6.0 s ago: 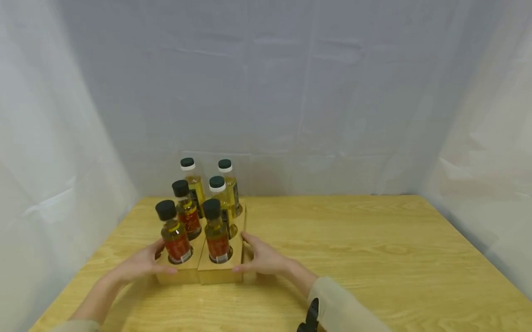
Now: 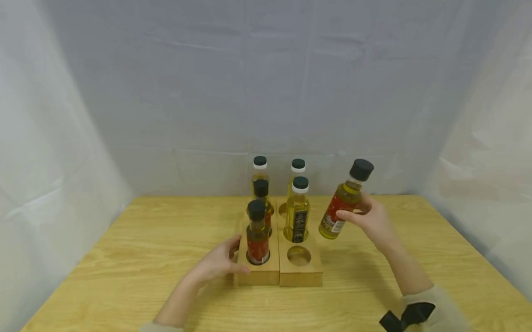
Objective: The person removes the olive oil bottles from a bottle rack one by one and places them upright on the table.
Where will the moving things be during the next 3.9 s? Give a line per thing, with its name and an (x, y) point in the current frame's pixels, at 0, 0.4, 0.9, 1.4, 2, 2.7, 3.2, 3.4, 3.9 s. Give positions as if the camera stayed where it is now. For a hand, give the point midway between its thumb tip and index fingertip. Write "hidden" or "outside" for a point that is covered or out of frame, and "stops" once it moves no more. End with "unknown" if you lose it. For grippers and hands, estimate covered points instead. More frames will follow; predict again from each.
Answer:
red-label oil bottle with black cap: (343, 203) (362, 193) (373, 193) (376, 200) stops
right hand: (331, 201) (351, 189) (361, 189) (366, 195) (367, 197) (374, 199) (368, 193) (355, 190) (316, 195)

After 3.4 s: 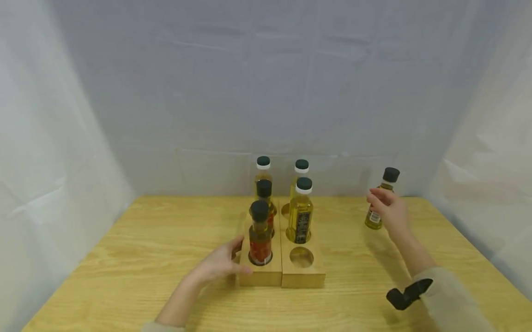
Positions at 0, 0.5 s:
right hand: (358, 191) (319, 196)

